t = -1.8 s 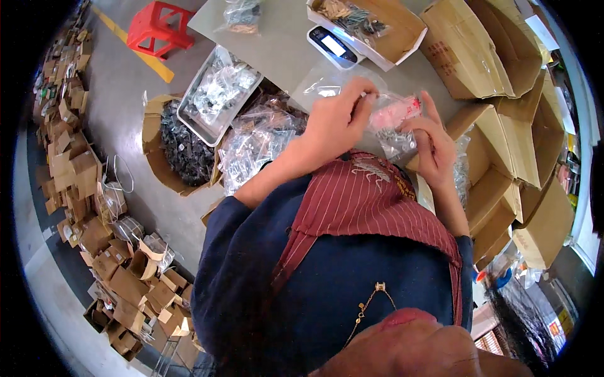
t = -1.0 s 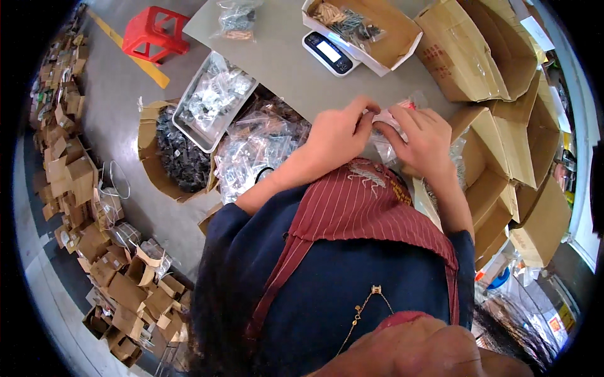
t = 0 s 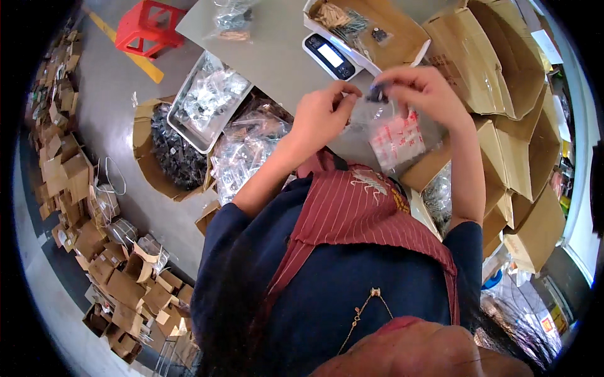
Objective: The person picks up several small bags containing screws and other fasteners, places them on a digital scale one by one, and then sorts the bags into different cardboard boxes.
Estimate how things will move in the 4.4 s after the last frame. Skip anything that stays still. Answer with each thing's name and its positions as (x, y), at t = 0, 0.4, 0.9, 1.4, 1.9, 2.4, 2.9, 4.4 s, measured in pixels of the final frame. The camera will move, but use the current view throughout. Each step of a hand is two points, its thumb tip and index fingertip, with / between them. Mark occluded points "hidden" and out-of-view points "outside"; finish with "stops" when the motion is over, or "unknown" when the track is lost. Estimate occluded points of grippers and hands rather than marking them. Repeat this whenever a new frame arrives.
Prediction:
clear zip bag: (370, 111) (374, 115) (361, 113) (366, 116) (360, 116) (362, 119) (368, 120) (374, 126)
small packet of dark fittings: (376, 93) (362, 125) hidden hidden hidden hidden hidden hidden
small packet of metal fittings: (379, 35) (382, 36) (363, 109) hidden hidden hidden hidden hidden
small clear packet of pins: hidden hidden (362, 43) (375, 42) (358, 108) hidden hidden hidden
packet of wooden dowels: (331, 16) (331, 16) (331, 16) (331, 16) (331, 16) (344, 2) (352, 32) (409, 143)
packet of silver bolts: (353, 28) (353, 28) (353, 28) (353, 28) (353, 28) (353, 28) (343, 34) (393, 130)
left hand: (353, 99)/(356, 95) (354, 103)/(357, 98) (345, 98)/(349, 95) (346, 104)/(350, 102) (345, 96)/(351, 95) (342, 107)/(346, 104) (351, 107)/(355, 102) (359, 112)/(358, 106)
right hand: (389, 90)/(380, 82) (388, 34)/(393, 31) (377, 83)/(375, 75) (373, 43)/(376, 41) (376, 88)/(368, 79) (354, 2)/outside (360, 28)/(364, 27) (411, 117)/(402, 105)

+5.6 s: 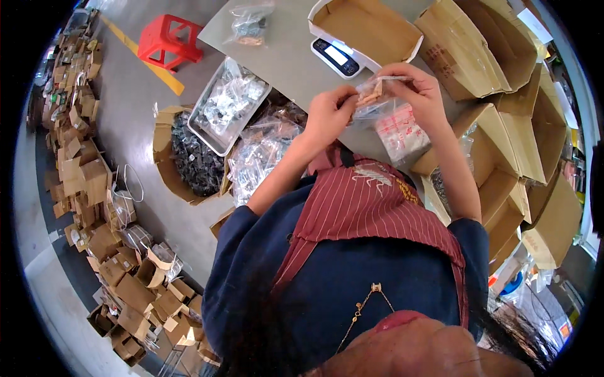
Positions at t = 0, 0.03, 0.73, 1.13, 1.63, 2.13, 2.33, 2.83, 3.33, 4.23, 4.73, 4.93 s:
clear zip bag: (373, 99) (373, 98) (366, 112) (374, 129) (366, 124) (370, 121) (371, 129) (374, 128) (369, 134) (361, 128) (254, 137) (241, 139)
packet of wooden dowels: (371, 93) (371, 93) (364, 110) hidden hidden hidden hidden hidden hidden (363, 131) hidden hidden
left hand: (356, 100)/(358, 98) (355, 99)/(357, 97) (357, 96)/(358, 93) (370, 114)/(374, 107) (353, 116)/(353, 102) (362, 143)/(366, 115) (360, 131)/(364, 118) (359, 123)/(359, 116) (356, 126)/(354, 119) (324, 109)/(325, 107) (228, 134)/(234, 130) (216, 134)/(221, 129)
right hand: (393, 86)/(384, 73) (393, 86)/(385, 74) (383, 106)/(370, 98) (386, 132)/(385, 130) (379, 136)/(377, 123) (376, 137)/(377, 131) (382, 132)/(385, 126) (398, 129)/(403, 119) (368, 130)/(369, 120) (398, 119)/(399, 111) (410, 108)/(408, 105) (408, 105)/(404, 102)

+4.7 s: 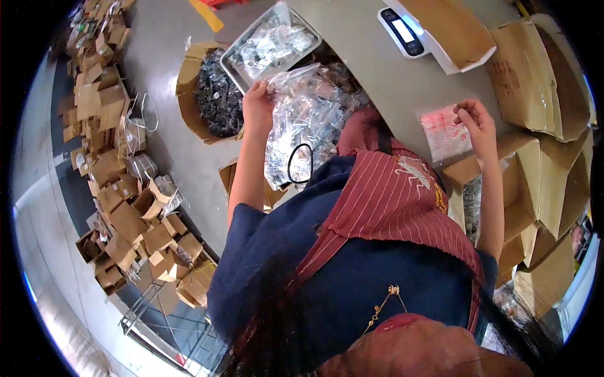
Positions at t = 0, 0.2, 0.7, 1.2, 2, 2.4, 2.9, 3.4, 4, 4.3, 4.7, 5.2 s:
clear zip bag: (291, 90) (276, 88) outside outside stops
packet of wooden dowels: hidden hidden hidden hidden (532, 83) hidden (532, 191) (501, 204) (515, 225) (494, 224) (502, 215) (490, 235)
packet of silver bolts: hidden hidden hidden hidden hidden hidden hidden (529, 147) (518, 214) (496, 221) (504, 216) (490, 237)
small clear packet of pins: hidden hidden hidden hidden hidden hidden hidden hidden hidden (540, 224) (540, 237) (502, 223)
left hand: (263, 80)/(270, 78) (250, 78)/(256, 74) outside unknown
right hand: (462, 110)/(459, 106) (460, 107)/(457, 103) (492, 164)/(490, 157) (527, 255)/(527, 248) (553, 153)/(551, 149) (532, 170)/(526, 156) (547, 166)/(546, 160) (533, 158)/(532, 149) (560, 237)/(556, 232) (541, 222)/(541, 226) (542, 247)/(540, 244) (483, 278)/(482, 282)

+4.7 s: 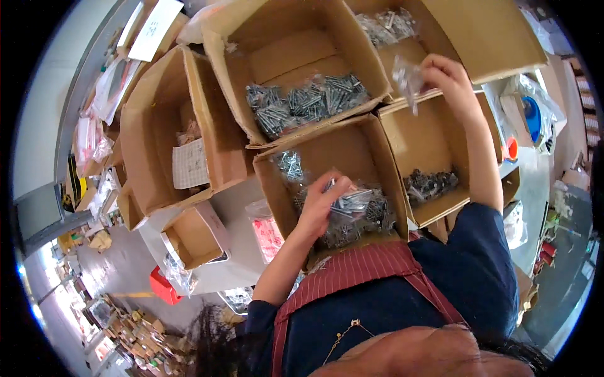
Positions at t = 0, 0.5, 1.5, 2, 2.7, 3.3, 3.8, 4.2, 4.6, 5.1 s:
packet of wooden dowels: (349, 207) (378, 218) (377, 236) (366, 231) (365, 241) (316, 272) (245, 270) (194, 240) (192, 251) (192, 251)
packet of silver bolts: (352, 202) (380, 215) (374, 237) (366, 228) (365, 238) (316, 268) (246, 264) hidden hidden hidden
small clear packet of pins: (407, 80) (354, 190) (356, 203) (346, 197) hidden hidden hidden hidden hidden hidden
small packet of dark fittings: hidden (478, 146) (475, 153) (366, 204) hidden hidden hidden (195, 229) stops
small packet of metal fittings: hidden hidden hidden (422, 168) (398, 201) (293, 251) hidden hidden hidden hidden
packet of thin screws: hidden hidden hidden hidden hidden (333, 184) (229, 240) (198, 230) (194, 249) (194, 249)
red-printed pack of zip bags: (268, 236) (268, 236) (268, 236) (268, 236) (268, 236) (268, 236) (268, 236) (268, 236) (268, 236) (280, 225)
left hand: (349, 183)/(347, 184) (380, 201)/(378, 198) (379, 226)/(381, 196) (363, 219)/(362, 201) (366, 223)/(363, 211) (302, 256)/(308, 242) (235, 262)/(230, 252) (200, 239)/(190, 232) (288, 254)/(284, 247) (300, 257)/(292, 248)
right hand: (423, 74)/(419, 77) (476, 137)/(483, 135) (486, 156)/(486, 146) (420, 163)/(422, 157) (400, 190)/(401, 188) (341, 173)/(345, 163) (288, 241)/(285, 238) (269, 212)/(268, 206) (279, 198)/(277, 193) (277, 190)/(281, 184)

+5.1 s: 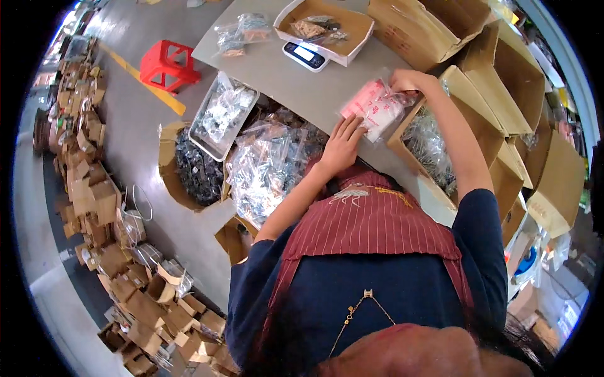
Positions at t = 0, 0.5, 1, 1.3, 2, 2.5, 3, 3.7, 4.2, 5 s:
packet of thin screws: (327, 30) (327, 30) (327, 30) (327, 30) (327, 30) (327, 30) (327, 30) (324, 17) (292, 56) (298, 71)
clear zip bag: hidden (381, 76) (401, 57) (381, 101) (343, 142) (334, 142) (315, 120) (260, 82) (289, 82) (297, 71)
red-printed pack of zip bags: (376, 108) (370, 106) (371, 98) stops
left hand: (354, 142)/(365, 128) (355, 137)/(363, 126) (369, 115)/(360, 96) (372, 100)/(370, 91) (352, 133)/(342, 136) (338, 140)/(341, 146) (313, 121)/(305, 111) (269, 84)/(265, 83) (296, 75)/(296, 77) (317, 78)/(319, 66)
right hand: (398, 95)/(402, 96) (395, 90)/(392, 89) (437, 54)/(428, 55) (403, 106)/(401, 89) (359, 148)/(358, 142) (344, 139)/(348, 140) (322, 108)/(309, 95) (336, 14)/(334, 11) (317, 54)/(311, 46) (325, 87)/(317, 80)

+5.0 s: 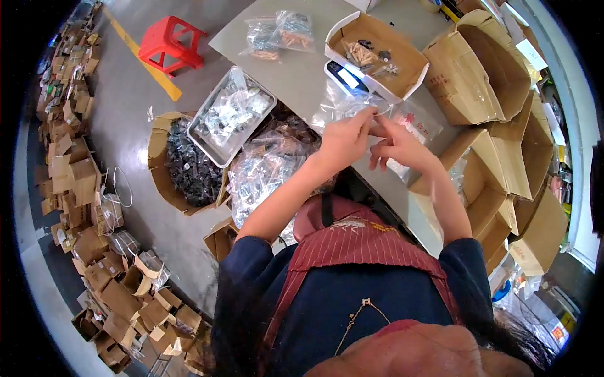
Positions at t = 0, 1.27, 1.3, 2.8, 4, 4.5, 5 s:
packet of wooden dowels: (361, 55) (361, 55) (361, 55) (361, 55) (385, 60) (412, 114) (379, 129)
packet of silver bolts: hidden hidden hidden hidden (377, 48) (409, 104) hidden
small clear packet of pins: (388, 70) (379, 91) (371, 94) hidden hidden hidden hidden
clear zip bag: (347, 106) (370, 102) (367, 103) (352, 106) (357, 109) (370, 112) (353, 116)
left hand: (367, 119)/(372, 106) (357, 101)/(360, 94) (355, 101)/(359, 93) (338, 100)/(337, 94) (341, 100)/(343, 96) (365, 105)/(368, 99) (349, 113)/(350, 98)
right hand: (376, 134)/(366, 120) (389, 97)/(380, 84) (386, 99)/(376, 89) (383, 52)/(378, 50) (379, 56)/(372, 43) (403, 96)/(392, 90) (384, 128)/(373, 120)

